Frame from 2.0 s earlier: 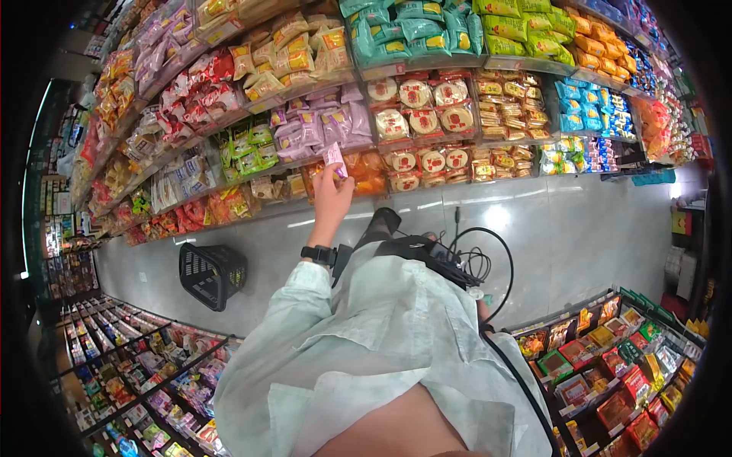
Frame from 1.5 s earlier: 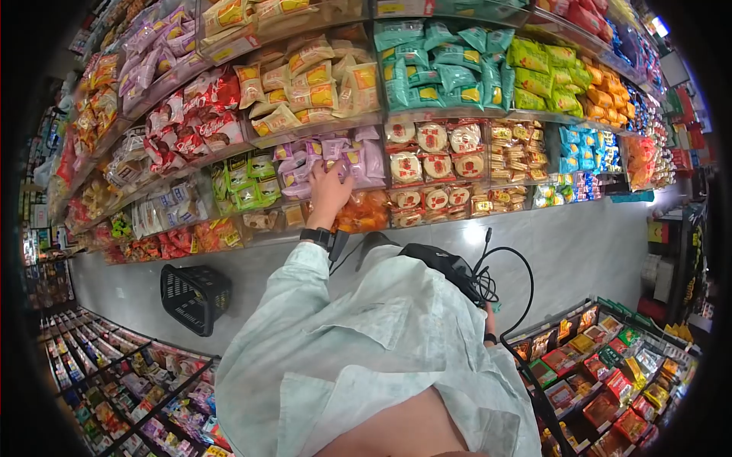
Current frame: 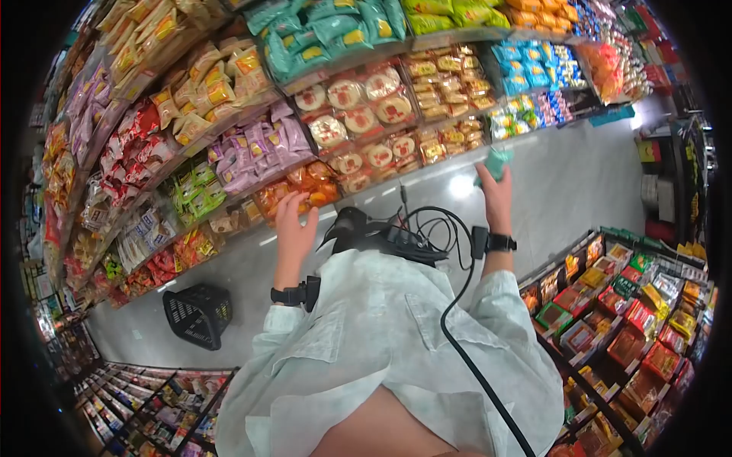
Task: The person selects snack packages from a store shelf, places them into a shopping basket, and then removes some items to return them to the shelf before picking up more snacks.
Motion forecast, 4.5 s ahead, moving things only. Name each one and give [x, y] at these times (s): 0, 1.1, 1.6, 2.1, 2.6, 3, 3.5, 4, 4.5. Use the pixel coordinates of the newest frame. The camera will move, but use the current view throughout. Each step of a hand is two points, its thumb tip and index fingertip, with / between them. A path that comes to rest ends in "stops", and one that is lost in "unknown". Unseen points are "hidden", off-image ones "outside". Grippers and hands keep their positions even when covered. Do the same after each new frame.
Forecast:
teal snack packet: [494, 165] [368, 193] [331, 26] outside outside outside hidden hidden hidden
left hand: [316, 210]/[308, 195] [269, 281]/[271, 281] [286, 320]/[286, 320] [317, 303]/[314, 300] [308, 299]/[304, 293] [309, 302]/[307, 299] [304, 330]/[308, 327] [318, 354]/[321, 350] [272, 359]/[275, 357]
right hand: [477, 167]/[487, 162] [367, 203]/[376, 192] [334, 52]/[355, 24] outside outside outside [201, 238]/[197, 239] [165, 325]/[164, 327] [145, 334]/[145, 335]

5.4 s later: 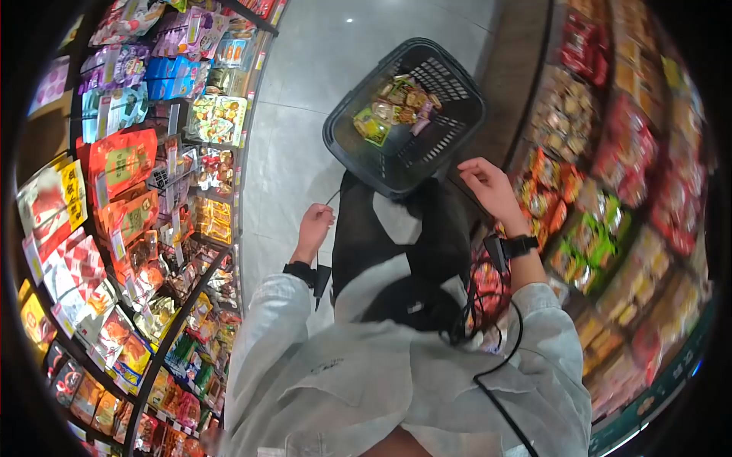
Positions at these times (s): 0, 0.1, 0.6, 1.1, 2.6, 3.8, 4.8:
bunch of gold and red rice cracker packets: hidden hidden hidden [406, 96] hidden [533, 265] outside
left hand: [329, 211]/[331, 212] [340, 196]/[340, 194] [370, 183]/[363, 178] [373, 180]/[367, 175] [368, 184]/[364, 179] [332, 222]/[333, 221] [410, 429]/[420, 419]
right hand: [467, 175]/[463, 169] [446, 139]/[442, 136] [404, 102]/[422, 91] [399, 103]/[404, 92] [403, 96]/[403, 86] [514, 305]/[537, 232] outside

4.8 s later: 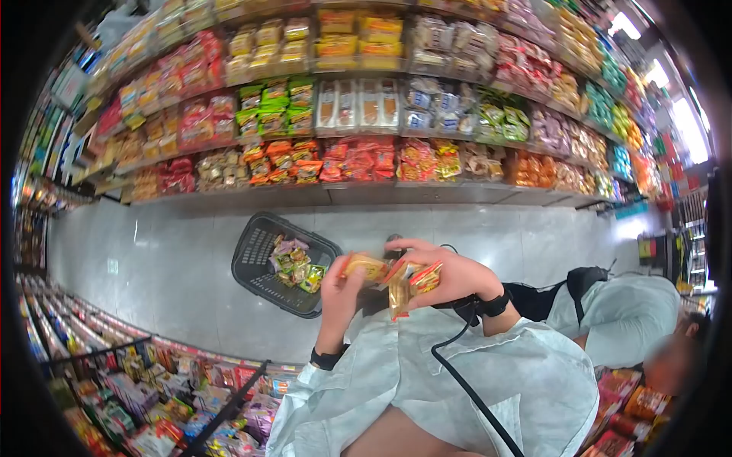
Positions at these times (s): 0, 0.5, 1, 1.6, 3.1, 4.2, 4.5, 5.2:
bunch of gold and red rice cracker packets: [412, 283] [488, 230] [539, 189] [549, 146] [544, 130] [571, 162] [566, 167] [566, 206]
single yellow rice cracker packet: [365, 268] [427, 240] [495, 203] [516, 154] [523, 136] [481, 145] [482, 179] [513, 212]
left hand: [362, 268]/[366, 255] [424, 241]/[427, 230] [495, 206]/[491, 196] [514, 154]/[512, 147] [518, 131]/[514, 134] [476, 149]/[472, 145] [487, 189]/[471, 174] [522, 221]/[509, 207]
right hand: [413, 308]/[394, 275] [485, 253]/[477, 207] [538, 206]/[530, 169] [544, 154]/[545, 132] [546, 139]/[534, 120] [571, 158]/[569, 155] [565, 166]/[562, 153] [566, 211]/[556, 191]

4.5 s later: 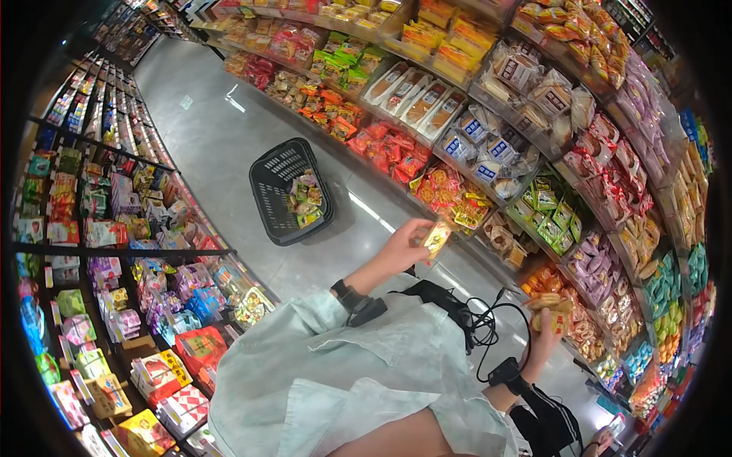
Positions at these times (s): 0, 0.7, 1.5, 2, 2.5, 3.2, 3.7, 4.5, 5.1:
bunch of gold and red rice cracker packets: [549, 312] [500, 347] [476, 342] [483, 350] [517, 401] [566, 410] [621, 388] [628, 338] [626, 334]
single yellow rice cracker packet: [436, 239] [436, 296] [436, 260] [444, 273] [495, 337] [565, 355] [594, 324] [603, 339] [611, 329]
left hand: [429, 251]/[432, 226] [435, 313]/[438, 289] [435, 272]/[437, 255] [441, 283]/[445, 270] [488, 354]/[490, 342] [559, 360]/[557, 355] [591, 330]/[589, 324] [603, 346]/[599, 342] [610, 337]/[606, 331]
right hand: [546, 310]/[562, 294] [489, 352]/[508, 323] [459, 343]/[487, 326] [467, 351]/[492, 333] [507, 403]/[528, 387] [563, 409]/[573, 402] [621, 386]/[625, 381] [625, 339]/[630, 336] [623, 336]/[627, 336]

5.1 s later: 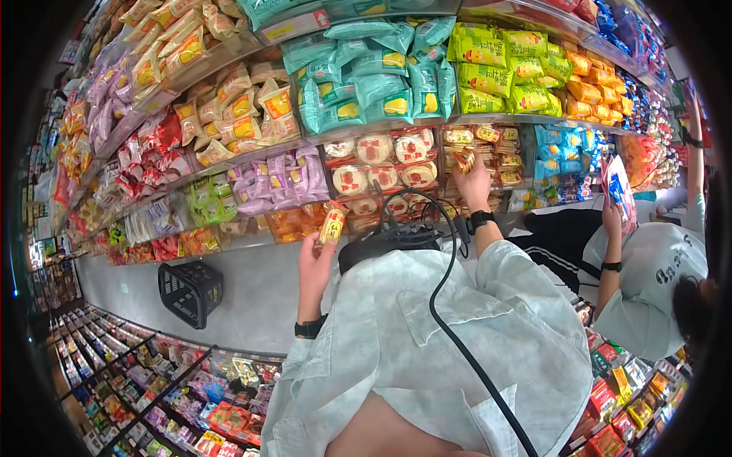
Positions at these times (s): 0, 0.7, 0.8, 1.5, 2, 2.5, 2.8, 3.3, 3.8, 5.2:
bunch of gold and red rice cracker packets: [462, 160] [473, 172] [471, 175] [493, 172] [490, 158] [487, 157] [487, 163] hidden hidden hidden
single yellow rice cracker packet: [332, 225] [324, 239] [324, 239] [297, 249] [366, 256] [383, 248] [377, 251] [394, 266] [422, 270] hidden
left hand: [331, 240]/[327, 234] [322, 252]/[320, 247] [322, 253]/[321, 248] [297, 261]/[295, 257] [370, 271]/[364, 268] [386, 262]/[378, 258] [380, 265]/[374, 261] [392, 279]/[389, 270] [415, 275]/[414, 272] [501, 307]/[495, 302]
right hand: [455, 169]/[470, 159] [464, 183]/[471, 166] [465, 183]/[472, 167] [485, 179]/[504, 168] [493, 167]/[494, 156] [488, 168]/[488, 158] [490, 175]/[492, 163] [496, 240]/[493, 231] [521, 294]/[520, 291] [536, 223]/[535, 221]

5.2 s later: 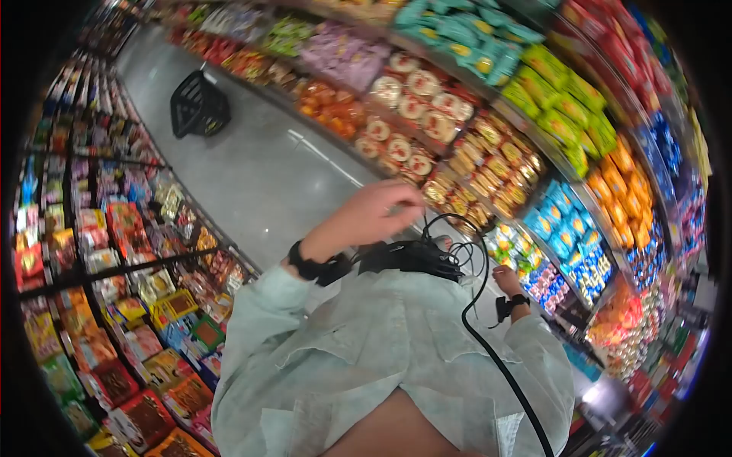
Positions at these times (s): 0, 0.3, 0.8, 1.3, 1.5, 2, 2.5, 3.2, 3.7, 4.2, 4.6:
left hand: [420, 213]/[417, 208] [439, 408]/[434, 384] [218, 307]/[267, 290] [135, 171]/[137, 168] [184, 258]/[184, 257] [182, 229]/[183, 229] [123, 128]/[126, 127] [128, 114]/[131, 114] [125, 106]/[130, 103] [131, 106]/[136, 105] [140, 133]/[143, 137]
right hand: [494, 272]/[494, 271] [429, 178]/[429, 172] [266, 184]/[263, 186] [231, 142]/[235, 144] [267, 137]/[269, 142] [221, 102]/[223, 104] [126, 102]/[127, 105] [144, 90]/[148, 85] [137, 129]/[139, 131] [146, 84]/[147, 89] [129, 38]/[132, 36]

